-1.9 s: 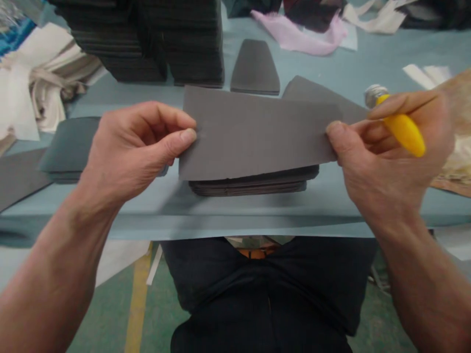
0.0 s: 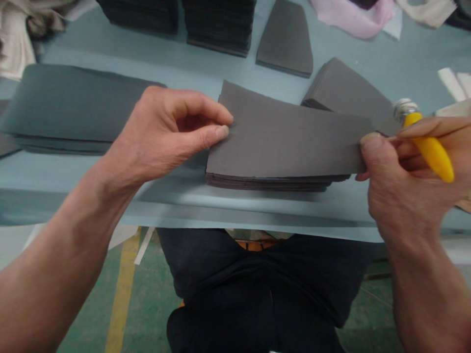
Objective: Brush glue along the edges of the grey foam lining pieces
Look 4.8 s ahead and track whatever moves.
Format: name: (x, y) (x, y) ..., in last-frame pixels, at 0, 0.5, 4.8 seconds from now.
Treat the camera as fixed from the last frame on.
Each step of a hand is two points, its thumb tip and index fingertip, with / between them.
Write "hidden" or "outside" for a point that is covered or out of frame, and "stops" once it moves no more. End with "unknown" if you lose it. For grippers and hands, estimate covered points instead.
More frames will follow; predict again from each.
yellow-handled glue brush: (425, 140) (420, 139) (412, 119)
grey foam lining piece: (289, 137) (286, 138) (313, 140)
right hand: (355, 148)/(397, 135) (354, 148)/(393, 138) (347, 153)/(365, 150)

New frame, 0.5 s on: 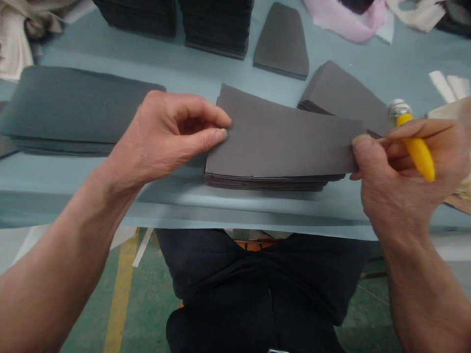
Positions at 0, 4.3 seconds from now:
yellow-handled glue brush: (412, 139) (404, 120)
grey foam lining piece: (283, 138) (310, 140)
right hand: (349, 148)/(386, 139) (343, 153)/(360, 150)

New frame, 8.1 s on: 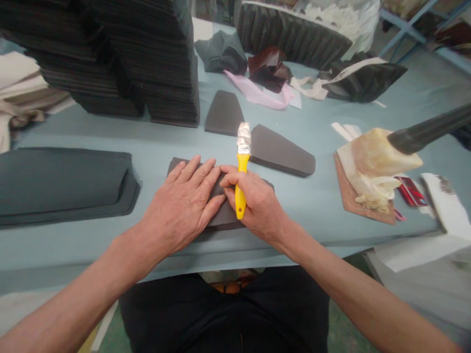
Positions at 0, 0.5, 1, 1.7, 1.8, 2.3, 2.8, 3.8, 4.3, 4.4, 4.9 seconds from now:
yellow-handled glue brush: (242, 170) (238, 178) (233, 179) (234, 180) (235, 180) (237, 180) (220, 171) (54, 150) (108, 163) (120, 166) (325, 153)
grey foam lining piece: (221, 194) (218, 184) (216, 185) (219, 197) (219, 199) (210, 202) stops
dark green fabric piece: (63, 179) (63, 179) (63, 179) (63, 179) (63, 179) (56, 179) (57, 187) (48, 190) (81, 186) (88, 186) (197, 177)
left hand: (223, 196)/(221, 168) (212, 192)/(206, 165) (208, 192)/(205, 166) (213, 194)/(214, 171) (214, 194)/(216, 171) (117, 195)/(98, 181) (101, 193)/(92, 186) (13, 232)/(79, 219) unknown
right hand: (228, 189)/(221, 190) (220, 202)/(219, 195) (217, 201)/(217, 193) (215, 208)/(220, 198) (217, 207)/(219, 198) (221, 205)/(221, 197) (191, 200)/(193, 198) (25, 186)/(13, 175) unknown

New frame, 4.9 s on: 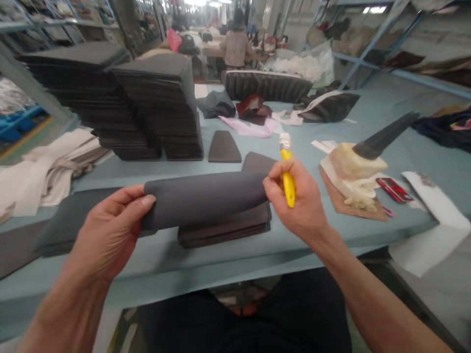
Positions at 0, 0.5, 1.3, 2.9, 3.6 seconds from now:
yellow-handled glue brush: (287, 169) (297, 185) (285, 186) (332, 167) (329, 166)
dark green fabric piece: (206, 198) (232, 206) (231, 204) (185, 234) (185, 234)
left hand: (161, 201)/(150, 191) (196, 213)/(186, 205) (191, 213)/(180, 221) (236, 167)/(226, 170) (263, 174)/(259, 165)
right hand: (269, 182)/(272, 179) (274, 192)/(282, 193) (267, 196)/(274, 196) (344, 158)/(319, 165) (349, 151)/(329, 168)

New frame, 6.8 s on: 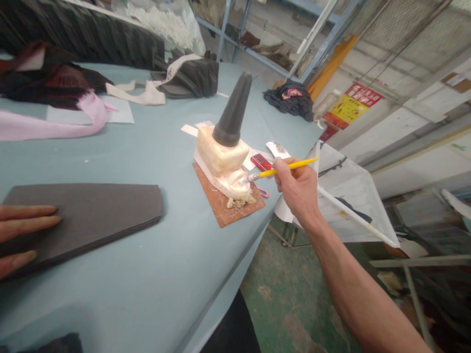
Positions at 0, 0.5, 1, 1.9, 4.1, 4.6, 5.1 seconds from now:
yellow-handled glue brush: (278, 170) (281, 174) (281, 162) (55, 156) (106, 154) (141, 159) (174, 162)
right hand: (271, 159)/(275, 175) (271, 168)/(276, 176) (262, 160)/(270, 174) (4, 127)/(69, 153) (73, 144)/(111, 156) (115, 148)/(143, 162) (155, 153)/(176, 168)

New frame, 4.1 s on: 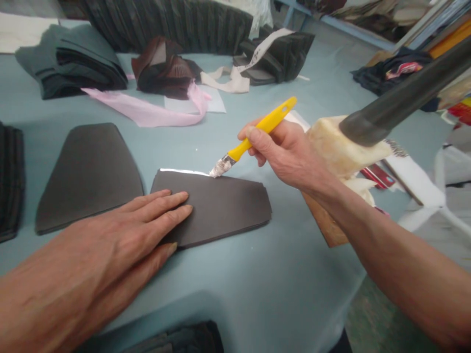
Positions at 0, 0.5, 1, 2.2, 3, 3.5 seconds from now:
yellow-handled glue brush: (250, 140) (282, 149) (314, 156) (178, 230) (264, 222) (325, 207)
right hand: (244, 126)/(238, 143) (280, 135)/(266, 152) (306, 143)/(301, 163) (136, 235)/(163, 229) (241, 237)/(239, 215) (314, 205)/(293, 207)

